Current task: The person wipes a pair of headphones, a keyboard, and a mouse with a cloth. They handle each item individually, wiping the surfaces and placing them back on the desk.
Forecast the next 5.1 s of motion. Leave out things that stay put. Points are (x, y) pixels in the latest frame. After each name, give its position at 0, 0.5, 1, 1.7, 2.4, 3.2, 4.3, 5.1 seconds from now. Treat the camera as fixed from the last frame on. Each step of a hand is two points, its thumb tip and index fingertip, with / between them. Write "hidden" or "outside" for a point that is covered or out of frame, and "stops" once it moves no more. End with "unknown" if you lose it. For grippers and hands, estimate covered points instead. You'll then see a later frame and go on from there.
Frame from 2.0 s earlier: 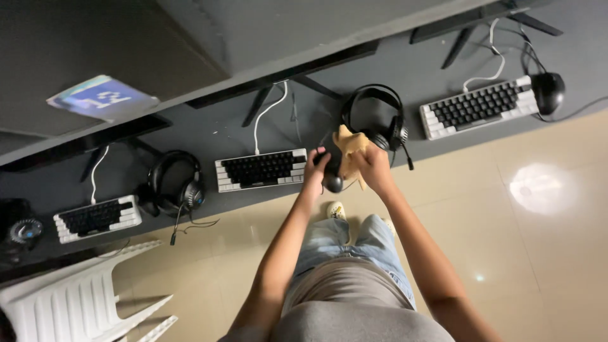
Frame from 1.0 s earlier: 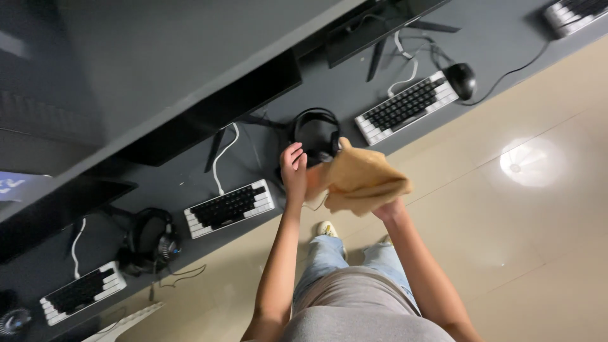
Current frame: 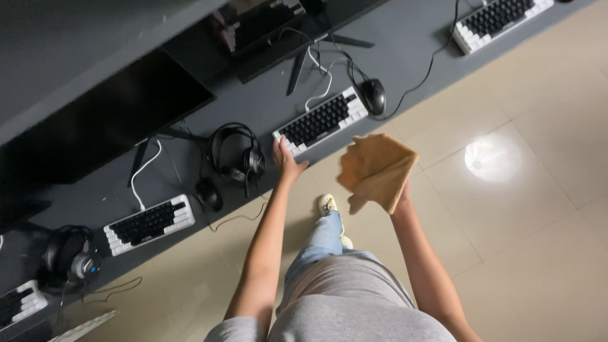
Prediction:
tan cleaning cloth: (377, 171) (362, 163) (293, 157) (290, 167) (278, 163) (287, 163) (304, 149) (314, 146)
black and white keyboard: (320, 123) (311, 144) (247, 184) (235, 203) (209, 204) (230, 201) (242, 203) (252, 185)
left hand: (307, 159)/(284, 136) (294, 178)/(273, 145) (295, 183)/(272, 152) (298, 199)/(270, 165) (244, 181)/(239, 162) (268, 186)/(249, 175) (261, 221)/(237, 196) (232, 222)/(219, 198)
right hand: (388, 160)/(375, 139) (359, 151)/(347, 140) (289, 176)/(282, 151) (279, 179)/(275, 152) (273, 174)/(269, 156) (284, 179)/(281, 185) (295, 146)/(296, 146) (305, 140)/(302, 136)

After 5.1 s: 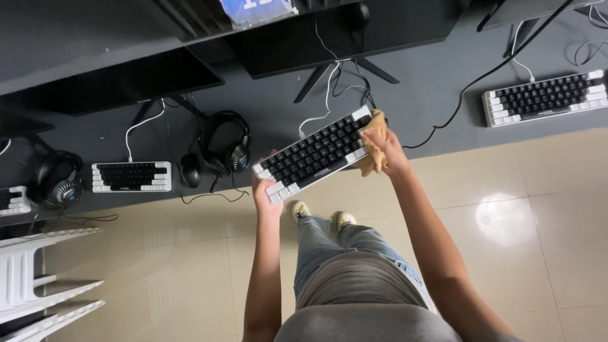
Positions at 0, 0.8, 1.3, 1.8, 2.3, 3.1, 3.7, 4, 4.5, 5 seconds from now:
tan cleaning cloth: (373, 141) (338, 160) (333, 164) (333, 162) (372, 154) (359, 160) (333, 158) (334, 161) (334, 139) (346, 99)
black and white keyboard: (315, 154) (286, 184) (277, 182) (247, 163) (267, 150) (309, 137) (315, 121) stops
left hand: (271, 182)/(265, 156) (351, 180)/(309, 136) (333, 190)/(288, 158) (332, 183)/(292, 149) (327, 177)/(325, 129) (330, 139)/(320, 121) (316, 129)/(317, 126) (318, 136)/(319, 127) (322, 133)/(317, 128) (326, 136)/(324, 125)
right hand: (368, 131)/(365, 127) (347, 161)/(339, 163) (335, 159)/(324, 159) (336, 168)/(327, 162) (395, 155)/(370, 143) (387, 151)/(359, 144) (320, 147)/(315, 144) (321, 138)/(324, 138) (334, 117)/(332, 114) (355, 87)/(350, 90)

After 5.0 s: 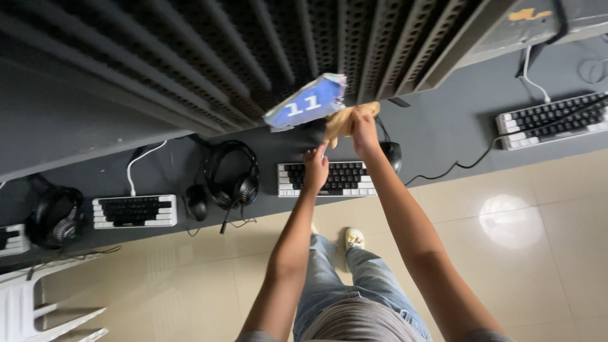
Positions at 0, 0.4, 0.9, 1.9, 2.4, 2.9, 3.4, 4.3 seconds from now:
tan cleaning cloth: (347, 120) (347, 139) (346, 153) (373, 166) (373, 170) (329, 129) (327, 118) (360, 140)
left hand: (326, 155)/(324, 145) (334, 147)/(328, 151) (340, 141)/(339, 141) (330, 131)/(331, 128) (312, 113)/(322, 112) (327, 136)/(331, 138) (321, 146)/(327, 148) (320, 87)/(326, 87)
right hand: (355, 108)/(350, 111) (354, 112)/(346, 113) (347, 110)/(341, 110) (381, 178)/(373, 150) (379, 171)/(376, 158) (329, 121)/(324, 121) (326, 100)/(321, 102) (363, 137)/(356, 137)

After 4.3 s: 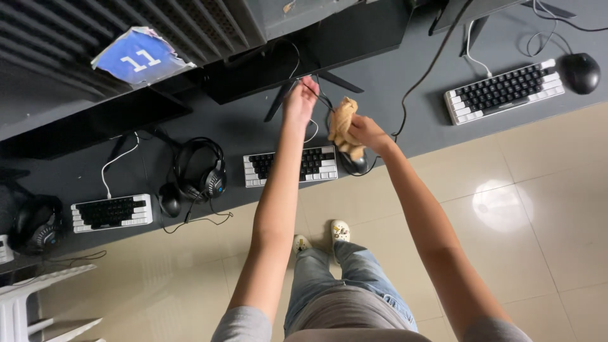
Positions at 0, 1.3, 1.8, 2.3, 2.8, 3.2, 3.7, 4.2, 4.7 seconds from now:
tan cleaning cloth: (344, 128) (344, 146) (372, 159) (365, 162) (362, 161) (377, 199) (386, 207) (364, 215) (362, 176)
black wired mouse: (355, 161) (338, 181) (354, 184) (352, 185) (354, 175) (352, 166) (354, 163) (334, 181) (349, 201)
left hand: (301, 80)/(307, 80) (326, 162)/(332, 150) (344, 160)/(357, 147) (346, 154)/(363, 151) (340, 153)/(366, 151) (341, 147)/(353, 152) (358, 155)/(342, 150) (326, 170)/(307, 161) (336, 186)/(325, 174)
right hand: (346, 124)/(340, 126) (339, 165)/(336, 161) (360, 168)/(364, 159) (356, 179)/(356, 168) (355, 176)/(358, 168) (387, 200)/(381, 192) (398, 207)/(383, 206) (367, 206)/(353, 211) (359, 179)/(356, 184)

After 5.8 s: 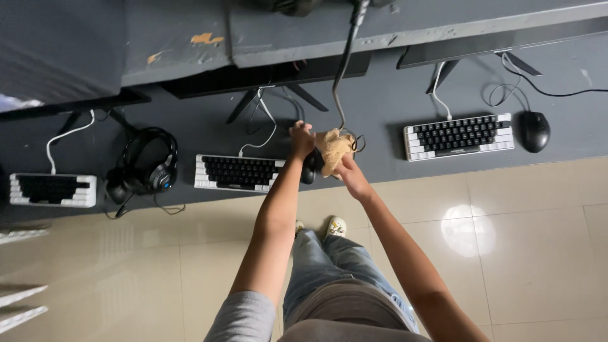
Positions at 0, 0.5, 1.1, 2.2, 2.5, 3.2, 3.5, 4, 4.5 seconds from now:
tan cleaning cloth: (333, 150) (323, 125) (303, 100) (336, 189) (350, 189) (370, 180) (380, 170) (444, 219) (456, 208)
left hand: (316, 133)/(312, 126) (304, 127)/(310, 127) (304, 136)/(311, 137) (310, 128)/(311, 131) (321, 136)/(327, 139) (315, 144)/(324, 147) (345, 167)/(354, 165) (327, 112)/(336, 103) (337, 125)/(348, 120)
right hand: (333, 161)/(328, 153) (321, 115)/(315, 113) (311, 82)/(302, 82) (339, 191)/(336, 198) (350, 202)/(358, 204) (375, 195)/(375, 195) (386, 183)/(384, 178) (456, 259)/(461, 221) (467, 231)/(460, 193)

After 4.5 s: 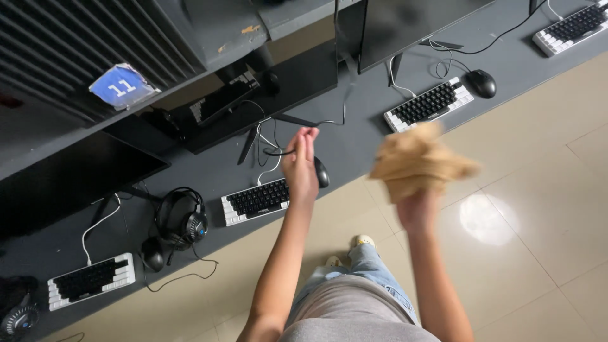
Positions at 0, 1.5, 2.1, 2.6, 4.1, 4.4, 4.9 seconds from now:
tan cleaning cloth: (418, 163) (340, 163) (340, 136) (296, 111) (303, 159) (314, 127) (303, 185)
black headphones with microphone: (234, 8) (234, 8) (234, 8) (234, 8) (226, 154) (248, 167) (257, 168)
left hand: (299, 138)/(307, 131) (338, 186)/(328, 177) (333, 204)/(324, 189) (309, 193)/(306, 185) (233, 165)/(219, 124) (246, 165)/(236, 135) (268, 173)/(269, 151)
right hand: (433, 176)/(417, 151) (346, 169)/(336, 170) (347, 126)/(330, 123) (292, 93)/(285, 105) (302, 142)/(293, 150) (315, 134)/(304, 134) (305, 209)/(282, 188)

